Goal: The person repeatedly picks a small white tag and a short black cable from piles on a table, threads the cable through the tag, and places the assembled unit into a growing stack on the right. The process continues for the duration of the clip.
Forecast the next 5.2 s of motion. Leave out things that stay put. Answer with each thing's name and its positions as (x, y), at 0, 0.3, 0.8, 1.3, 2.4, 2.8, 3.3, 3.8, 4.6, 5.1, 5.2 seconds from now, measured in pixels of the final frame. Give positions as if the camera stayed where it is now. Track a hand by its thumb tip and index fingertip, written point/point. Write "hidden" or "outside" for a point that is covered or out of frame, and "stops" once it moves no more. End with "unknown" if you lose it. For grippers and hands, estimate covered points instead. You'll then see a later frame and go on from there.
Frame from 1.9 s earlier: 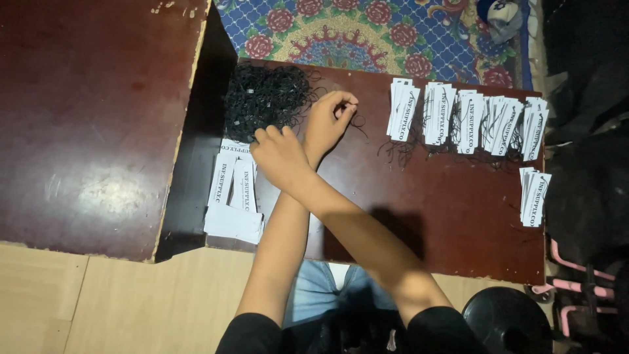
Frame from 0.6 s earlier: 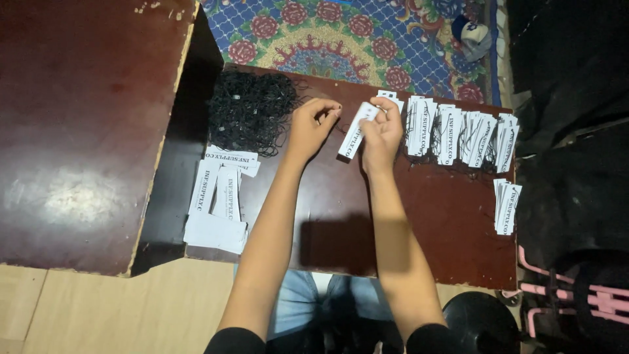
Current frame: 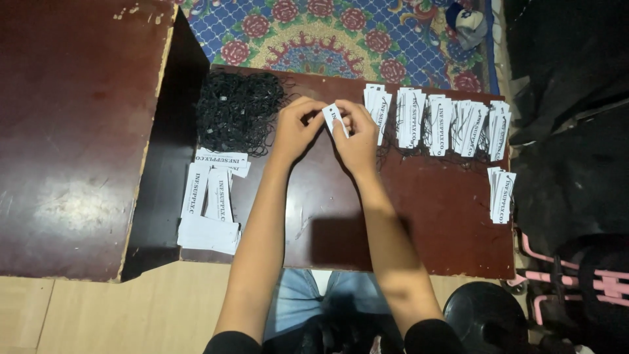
white printed tag: (335, 121) (339, 120) (338, 122) (330, 127) (316, 107) (318, 106) (377, 114) (521, 190) (512, 188) (508, 180) (509, 182)
short black cord: hidden hidden hidden hidden (314, 109) (315, 108) (423, 150) (520, 188) hidden hidden hidden
left hand: (326, 113)/(331, 107) (329, 115)/(334, 109) (327, 113)/(332, 108) (329, 112)/(336, 109) (303, 90)/(304, 87) (304, 90)/(302, 85) (296, 85)/(305, 87) (305, 88)/(310, 92) stops
right hand: (337, 121)/(336, 103) (339, 119)/(336, 105) (336, 116)/(334, 102) (334, 112)/(338, 104) (322, 121)/(329, 116) (310, 122)/(327, 108) (370, 129)/(386, 118) (512, 197)/(528, 197) (492, 188)/(534, 178) (498, 179)/(531, 159) (499, 179)/(531, 160)

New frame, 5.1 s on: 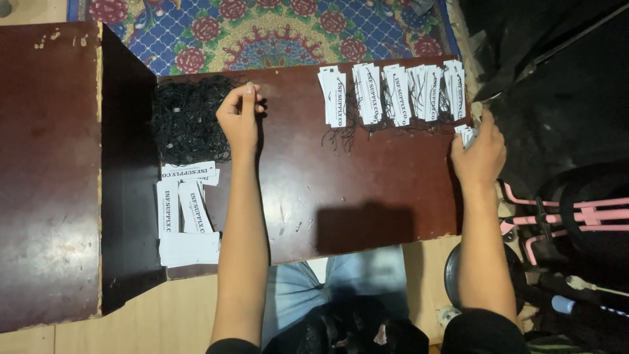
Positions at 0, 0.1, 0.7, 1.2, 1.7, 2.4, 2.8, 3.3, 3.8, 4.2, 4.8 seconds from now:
white printed tag: (469, 137) (470, 138) (475, 139) (472, 157) stops
short black cord: hidden hidden hidden hidden hidden (243, 96) (261, 99) (270, 108) (311, 111) (291, 109) (285, 96)
left hand: (251, 85)/(258, 86) (251, 85)/(258, 87) (240, 86)/(250, 88) (197, 95)/(210, 91) (173, 101)/(183, 95) (227, 85)/(235, 92) (251, 88)/(254, 112) (229, 87)/(235, 111) (239, 91)/(241, 96) (276, 93)/(280, 97) (279, 95)/(284, 103)
right hand: (460, 137)/(486, 112) (461, 137)/(486, 113) (460, 136)/(495, 114) (428, 121)/(444, 112) (261, 134)/(260, 123) (245, 106)/(243, 103) (273, 98)/(270, 96) (308, 89)/(303, 86) (329, 82)/(323, 78) (300, 90)/(294, 86) (294, 93)/(289, 91)

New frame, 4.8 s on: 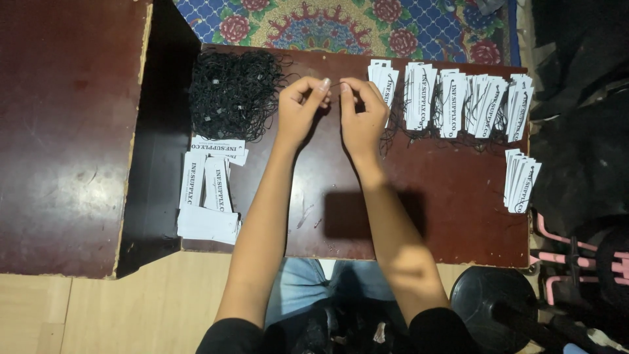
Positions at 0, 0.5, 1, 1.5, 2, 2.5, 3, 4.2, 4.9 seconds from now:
white printed tag: hidden hidden hidden hidden (225, 150) (284, 135) (334, 117) (342, 113) (344, 108)
short black cord: (335, 85) (324, 88) (311, 87) (339, 109) (340, 108) (336, 98) (332, 89) hidden hidden
left hand: (329, 83)/(332, 92) (315, 76)/(314, 78) (312, 74)/(310, 72) (329, 83)/(331, 84) (329, 81)/(331, 82) (328, 83)/(328, 80) (330, 86)/(330, 85) (336, 91)/(341, 90) (340, 94)/(344, 92)
right hand: (346, 83)/(340, 81) (331, 92)/(325, 89) (315, 101)/(311, 90) (243, 146)/(243, 149) (251, 137)/(244, 144) (291, 110)/(280, 107) (343, 100)/(336, 92) (346, 97)/(343, 82) (349, 93)/(346, 93)

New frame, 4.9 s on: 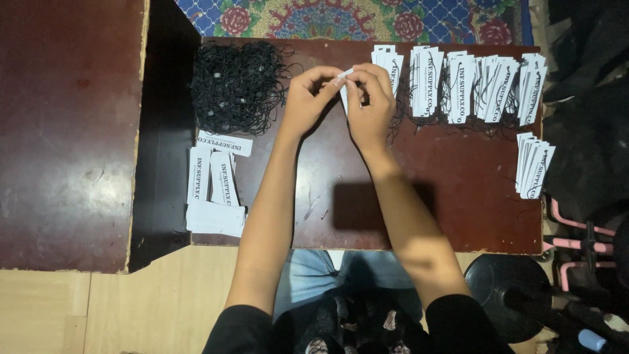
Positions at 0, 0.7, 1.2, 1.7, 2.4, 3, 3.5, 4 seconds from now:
white printed tag: (346, 94) (326, 75) (320, 73) (315, 73) (324, 76) (348, 73) (578, 173) (550, 170)
left hand: (341, 80)/(345, 78) (306, 60)/(310, 59) (300, 56)/(306, 57) (296, 56)/(302, 56) (310, 60)/(312, 55) (292, 59)/(306, 54) (312, 56)/(316, 50) (316, 57)/(318, 51)
right hand: (351, 79)/(347, 79) (331, 106)/(325, 114) (333, 102)/(327, 108) (330, 103)/(325, 107) (320, 95)/(331, 91) (339, 92)/(352, 91) (534, 182)/(552, 191) (530, 183)/(558, 177)

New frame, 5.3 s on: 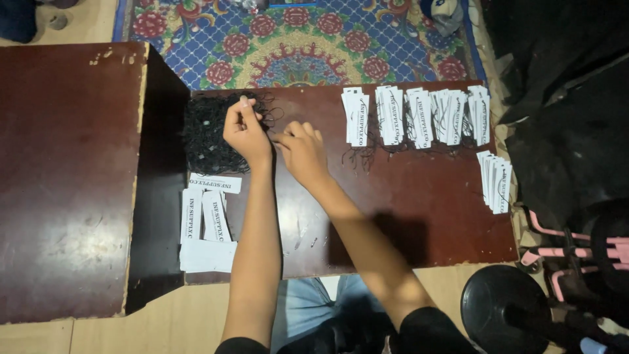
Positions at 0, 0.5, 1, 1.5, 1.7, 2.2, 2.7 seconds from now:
short black cord: (272, 138) (290, 123) (305, 124) (302, 122) (304, 123) (275, 129) (285, 126)
left hand: (243, 100)/(254, 102) (279, 105)/(287, 115) (286, 107)/(284, 132) (305, 119)/(309, 137) (302, 117)/(310, 120) (262, 105)/(266, 102) (277, 106)/(279, 103)
right hand: (279, 146)/(276, 142) (300, 124)/(298, 127) (335, 115)/(332, 110) (308, 123)/(305, 119) (306, 126)/(308, 118) (283, 142)/(280, 141) (284, 145)/(280, 148)

